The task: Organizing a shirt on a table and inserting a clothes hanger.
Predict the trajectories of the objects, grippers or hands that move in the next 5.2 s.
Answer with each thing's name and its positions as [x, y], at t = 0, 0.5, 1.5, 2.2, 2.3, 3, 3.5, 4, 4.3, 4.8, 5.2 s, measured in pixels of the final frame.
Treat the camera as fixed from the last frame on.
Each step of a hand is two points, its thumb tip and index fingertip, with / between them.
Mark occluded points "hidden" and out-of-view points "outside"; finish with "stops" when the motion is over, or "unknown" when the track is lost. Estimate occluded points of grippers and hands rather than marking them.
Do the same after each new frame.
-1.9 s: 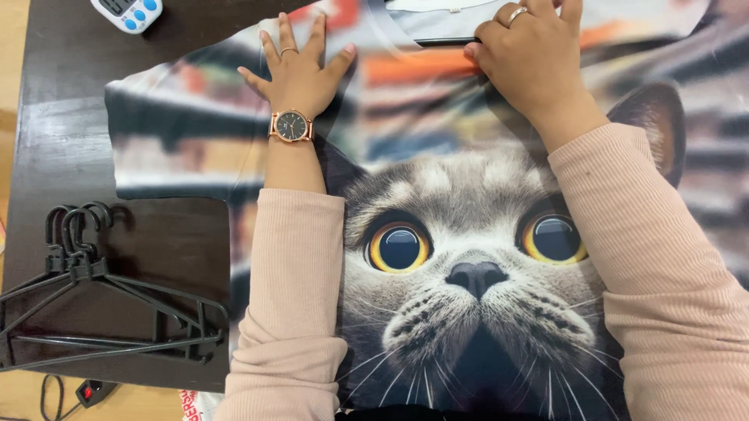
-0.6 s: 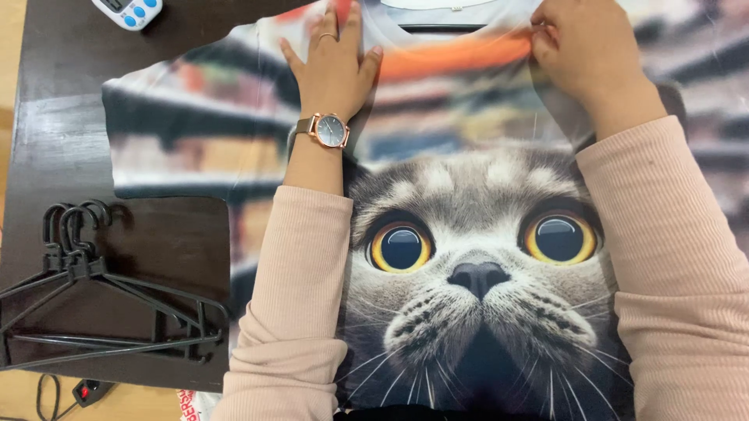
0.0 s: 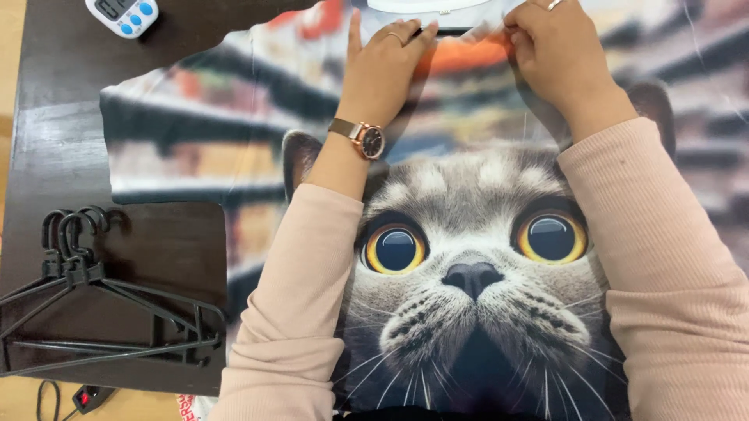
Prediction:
left hand: [420, 52]/[432, 27] [408, 39]/[410, 36] [393, 40]/[376, 5] [393, 44]/[334, 4] [392, 44]/[333, 4] [391, 44]/[334, 4] [392, 46]/[337, 7] [390, 47]/[342, 11] stops
right hand: [521, 38]/[509, 25] [514, 43]/[519, 26] [514, 34]/[559, 2] [516, 32]/[555, 5] [515, 32]/[556, 5] [515, 35]/[553, 5] [515, 36]/[556, 7] [515, 38]/[554, 0] [514, 37]/[553, 8] [514, 38]/[554, 20] [513, 39]/[553, 10]

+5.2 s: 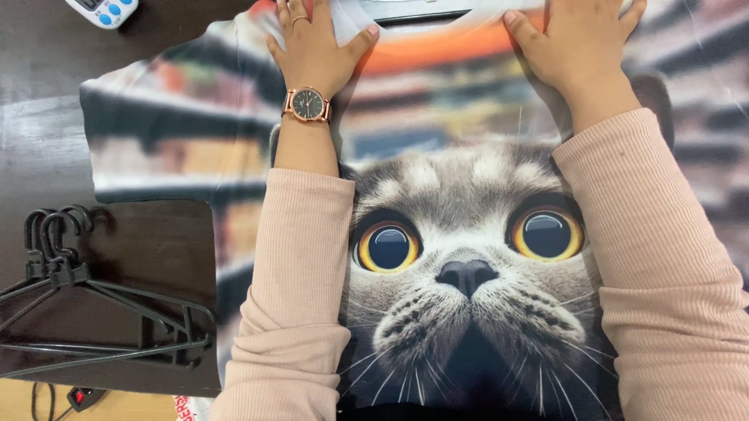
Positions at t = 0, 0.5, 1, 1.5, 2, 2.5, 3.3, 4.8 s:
black plastic hanger: [423, 18] [423, 18] [423, 18] [423, 18] [423, 18] [423, 18] [423, 18] [406, 2]
left hand: [376, 30]/outside [376, 30]/outside [375, 29]/outside [376, 30]/outside [376, 31]/outside [375, 30]/outside [373, 27]/outside [267, 16]/[209, 0]
right hand: [509, 16]/outside [508, 16]/outside [509, 15]/outside [508, 17]/outside [508, 18]/outside [495, 23]/[526, 8] [435, 70]/[436, 19] [427, 5]/outside

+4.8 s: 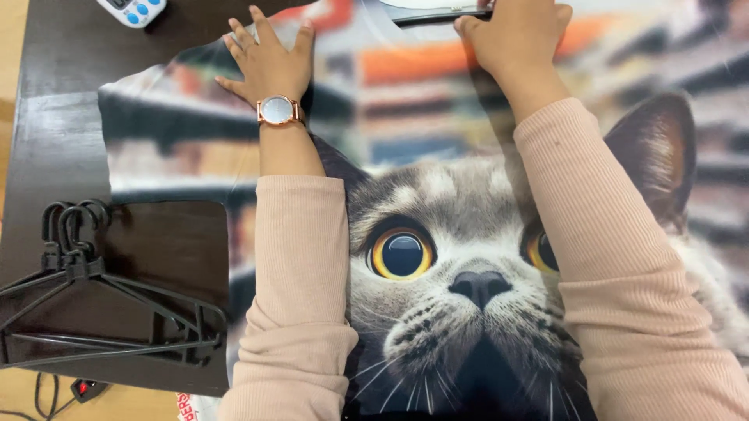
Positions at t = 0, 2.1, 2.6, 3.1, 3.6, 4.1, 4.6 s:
cat-print T-shirt: [470, 205] [494, 186] [486, 196] [494, 201] [496, 185] [488, 188] [496, 185]
black plastic hanger: [440, 18] [474, 30] stops
left hand: [304, 26]/[249, 9] [332, 384]/[282, 340] [356, 364]/[319, 305] [459, 389]/[444, 322] [314, 348]/[282, 300] [490, 249]/[482, 194] [337, 179]/[281, 143]

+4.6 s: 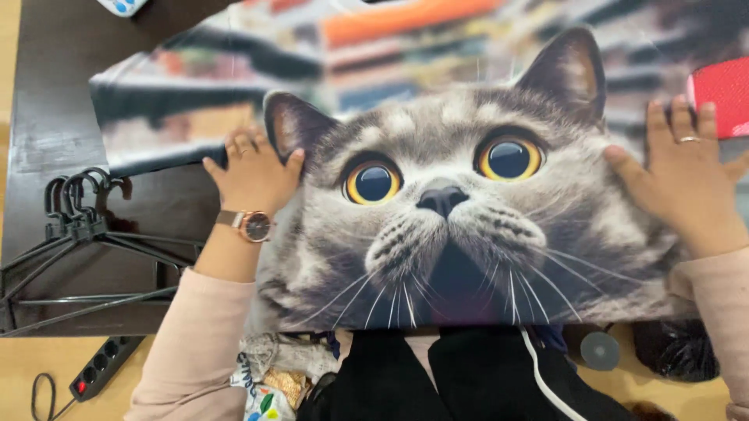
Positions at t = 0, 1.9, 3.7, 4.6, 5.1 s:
left hand: [303, 149]/[254, 122] [270, 320]/[238, 287] [315, 297]/[282, 252] [399, 285]/[377, 235] [399, 284]/[377, 236]

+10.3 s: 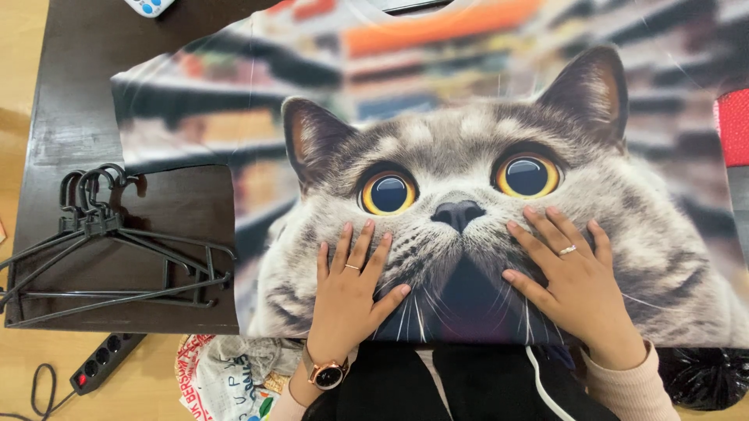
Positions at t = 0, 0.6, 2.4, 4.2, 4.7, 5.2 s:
left hand: [407, 288]/[390, 236] [407, 288]/[390, 237] [272, 333]/[238, 333] [258, 342]/[256, 359] [249, 345]/[249, 347] [250, 347]/[253, 344]
right hand: [509, 276]/[510, 226] [509, 277]/[511, 227] [709, 343]/[737, 350] unknown

